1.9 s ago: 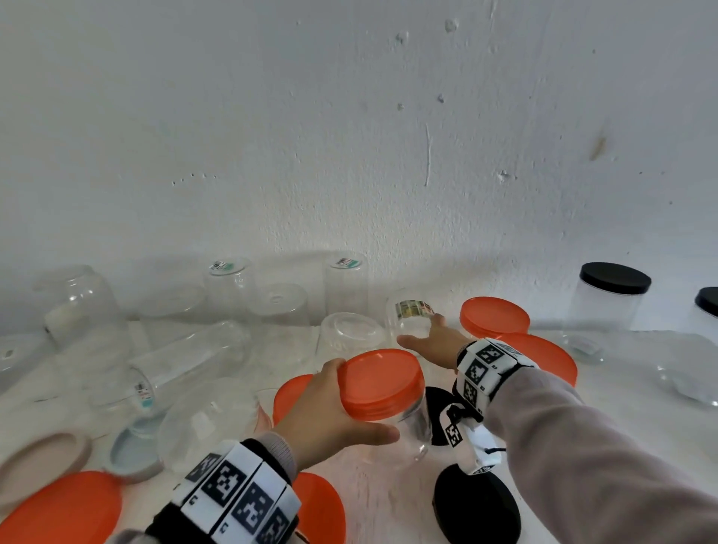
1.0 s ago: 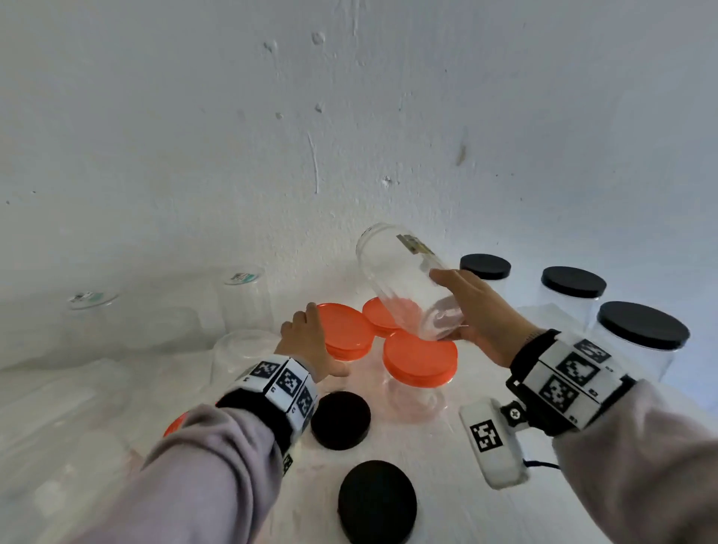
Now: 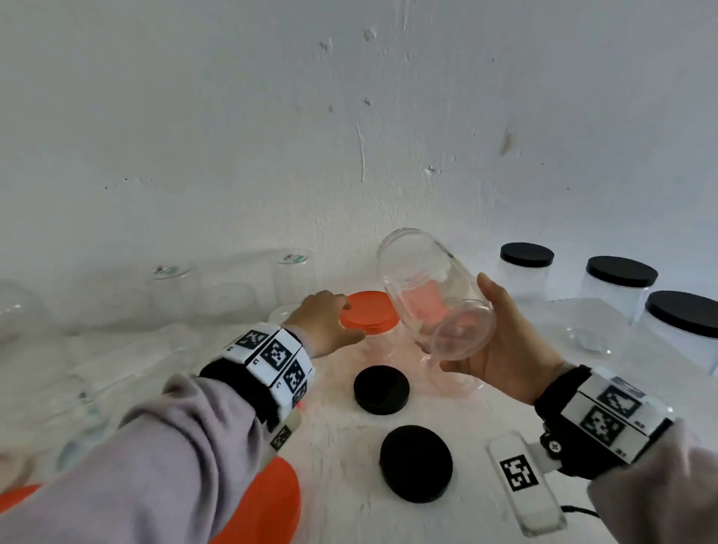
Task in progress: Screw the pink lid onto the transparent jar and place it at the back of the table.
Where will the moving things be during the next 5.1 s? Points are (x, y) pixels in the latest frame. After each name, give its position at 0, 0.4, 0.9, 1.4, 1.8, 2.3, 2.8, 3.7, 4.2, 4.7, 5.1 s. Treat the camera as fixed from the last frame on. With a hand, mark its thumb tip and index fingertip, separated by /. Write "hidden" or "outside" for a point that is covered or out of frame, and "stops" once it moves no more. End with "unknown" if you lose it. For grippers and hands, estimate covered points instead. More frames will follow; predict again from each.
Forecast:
clear jar with colorful label: (435, 295) (405, 338) (360, 412) (347, 416) (337, 430) (332, 431) (331, 431) (335, 437) (337, 439) (334, 447) (330, 446)
pink lid: (11, 468) (11, 468) (11, 468) (11, 468) hidden hidden hidden (347, 353) (338, 363) (330, 372) (329, 368)
left hand: (365, 330)/(348, 301) (302, 383)/(300, 350) (271, 529)/(273, 458) (142, 523)/(144, 492) (12, 480)/outside (18, 480)/outside (18, 455)/outside (365, 394)/(327, 305) (358, 407)/(313, 303) (342, 460)/(310, 360) (345, 461)/(314, 370)
right hand: (477, 278)/(425, 302) (415, 381)/(397, 352) (372, 516)/(362, 399) (350, 508)/(358, 389) (328, 494)/(339, 376) (315, 495)/(335, 383) (319, 491)/(335, 382) (315, 486)/(341, 373) (319, 481)/(343, 373) (316, 420)/(319, 315) (313, 419)/(286, 337)

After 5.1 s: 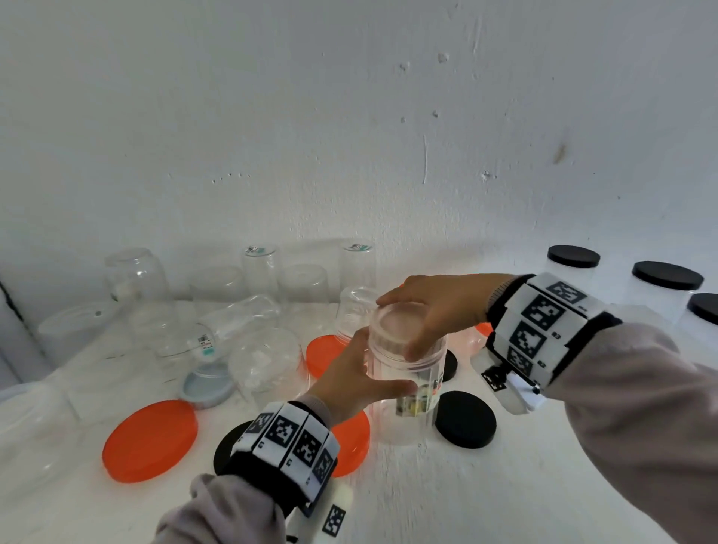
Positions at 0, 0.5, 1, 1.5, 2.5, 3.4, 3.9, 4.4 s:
clear jar with colorful label: (405, 384) (406, 385) (405, 386) (405, 386) (405, 383) (336, 280) (336, 218) (361, 259)
pink lid: (404, 328) (403, 331) (403, 331) (403, 331) (404, 331) (313, 233) (327, 182) (358, 234)
tall clear jar: (358, 267) (358, 267) (358, 267) (358, 267) (358, 267) (358, 267) (383, 240) (447, 223)
left hand: (421, 390)/(389, 329) (415, 385)/(389, 329) (413, 386)/(390, 330) (413, 386)/(389, 330) (417, 388)/(392, 320) (335, 290)/(301, 226) (351, 216)/(309, 182) (367, 263)/(334, 234)
right hand: (398, 356)/(373, 300) (373, 359)/(383, 313) (372, 351)/(380, 307) (386, 364)/(372, 306) (388, 281)/(381, 286) (345, 256)/(361, 234) (374, 224)/(394, 204) (448, 231)/(464, 190)

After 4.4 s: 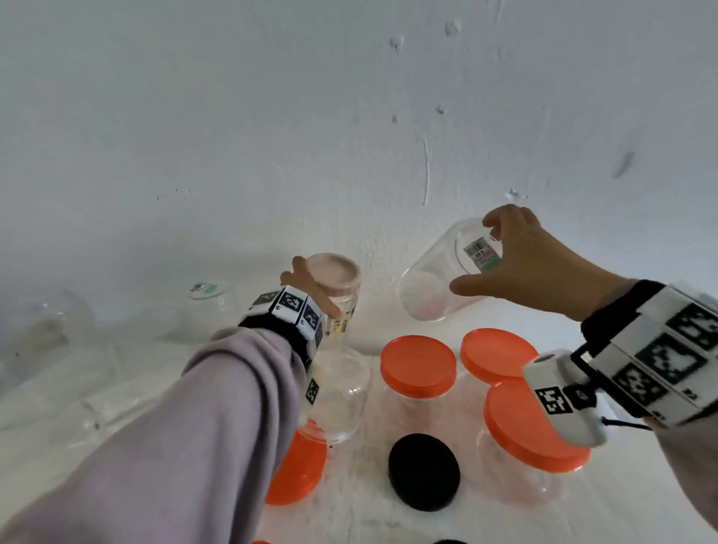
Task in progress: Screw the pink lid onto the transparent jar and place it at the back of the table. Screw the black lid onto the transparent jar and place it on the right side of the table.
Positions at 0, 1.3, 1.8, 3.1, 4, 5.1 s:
clear jar with colorful label: (335, 305) (315, 320) stops
pink lid: (332, 273) (313, 285) stops
tall clear jar: (451, 269) (538, 415) (538, 479) outside outside outside
black lid: (424, 471) (427, 476) (430, 471) (363, 517) (368, 538) outside
left hand: (343, 313)/(303, 270) (451, 467)/(433, 424) (442, 513)/(416, 441) outside/(360, 438) outside/(342, 473) outside/(358, 517)
right hand: (449, 287)/(477, 222) (647, 454)/(595, 434) outside/(538, 510) outside/(363, 488) outside/(386, 456) outside/(282, 506)

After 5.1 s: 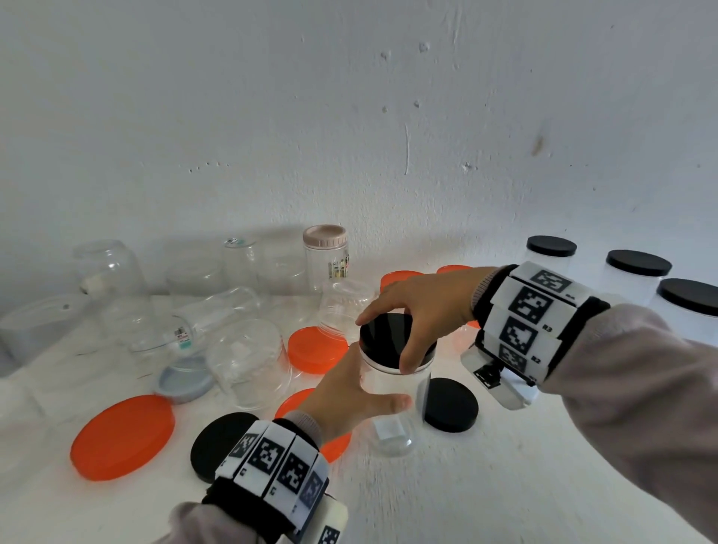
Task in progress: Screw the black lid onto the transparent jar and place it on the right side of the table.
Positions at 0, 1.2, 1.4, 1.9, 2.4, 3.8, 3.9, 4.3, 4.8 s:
right hand: (393, 368)/(349, 323) (371, 375)/(377, 322) (385, 377)/(361, 324) (378, 376)/(359, 325) (381, 375)/(364, 321) stops

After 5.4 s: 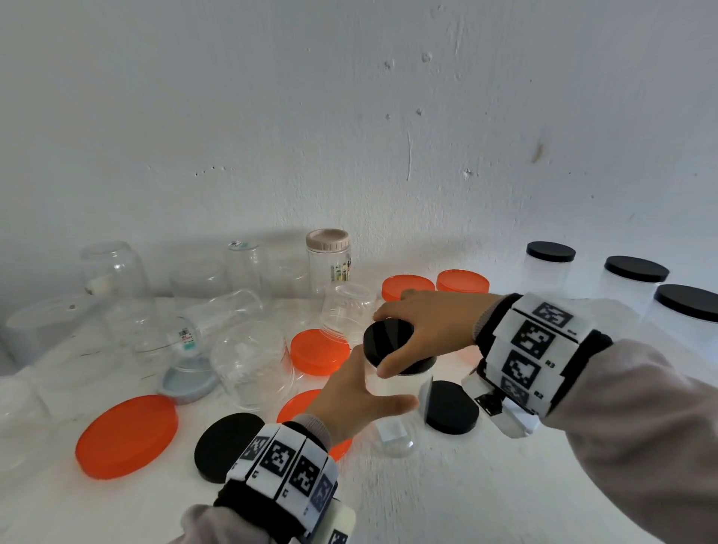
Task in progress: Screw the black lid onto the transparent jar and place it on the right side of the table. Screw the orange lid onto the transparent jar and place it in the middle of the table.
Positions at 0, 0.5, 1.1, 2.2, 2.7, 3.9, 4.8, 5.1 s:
tall clear jar: (396, 400) (394, 401) (401, 405) (589, 320) stops
black lid: (398, 347) (395, 348) (399, 345) (599, 281) hidden hidden (599, 284) (599, 284)
orange lid: (313, 425) (313, 425) (313, 425) (332, 426) (330, 414) (318, 364) (325, 358) (330, 359)
short wide clear jar: (349, 311) (349, 311) (349, 311) (349, 311) (349, 311) (352, 308) (379, 378) (367, 382)
left hand: (416, 398)/(390, 335) (415, 397)/(388, 334) (419, 402)/(396, 333) (350, 459)/(337, 382) (356, 438)/(333, 368) (343, 387)/(317, 339) (347, 361)/(318, 311) (355, 350)/(315, 313)
right hand: (371, 372)/(371, 325) (376, 371)/(364, 325) (372, 362)/(377, 312) (582, 298)/(605, 289) (534, 297)/(560, 277) (341, 316)/(350, 265) (372, 391)/(390, 341) (364, 400)/(381, 353)

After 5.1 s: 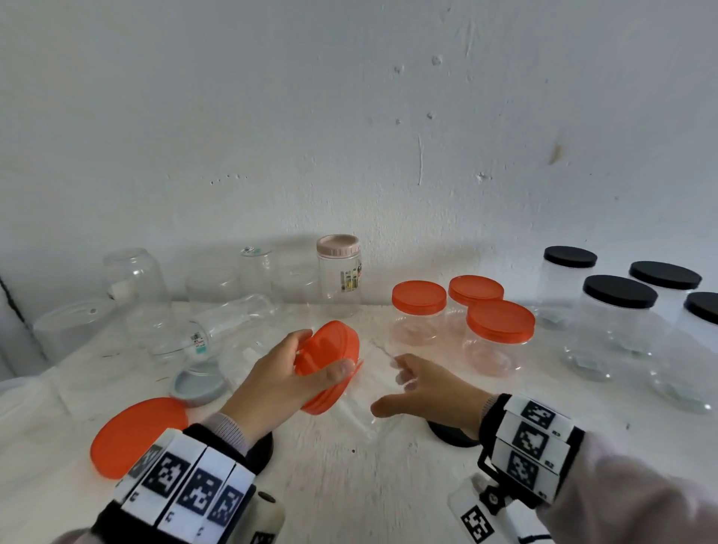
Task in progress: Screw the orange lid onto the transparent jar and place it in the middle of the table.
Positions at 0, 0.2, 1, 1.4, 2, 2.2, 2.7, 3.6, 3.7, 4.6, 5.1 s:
orange lid: (328, 367) (334, 365) (378, 398) (369, 401) stops
short wide clear jar: (371, 390) (369, 398) (375, 448) stops
left hand: (355, 358)/(320, 320) (358, 360)/(326, 321) (408, 425)/(363, 343) (375, 454)/(332, 351) (370, 467)/(357, 377) (372, 462)/(357, 378) (372, 459)/(358, 378) (370, 457)/(350, 376) stops
right hand: (368, 409)/(388, 361) (368, 423)/(389, 372) (376, 469)/(385, 390) (388, 443)/(377, 346) (359, 441)/(334, 364) (339, 435)/(349, 363) (334, 431)/(353, 364) (335, 428)/(344, 362) (348, 438)/(334, 364) (345, 433)/(330, 364) (354, 433)/(326, 364)

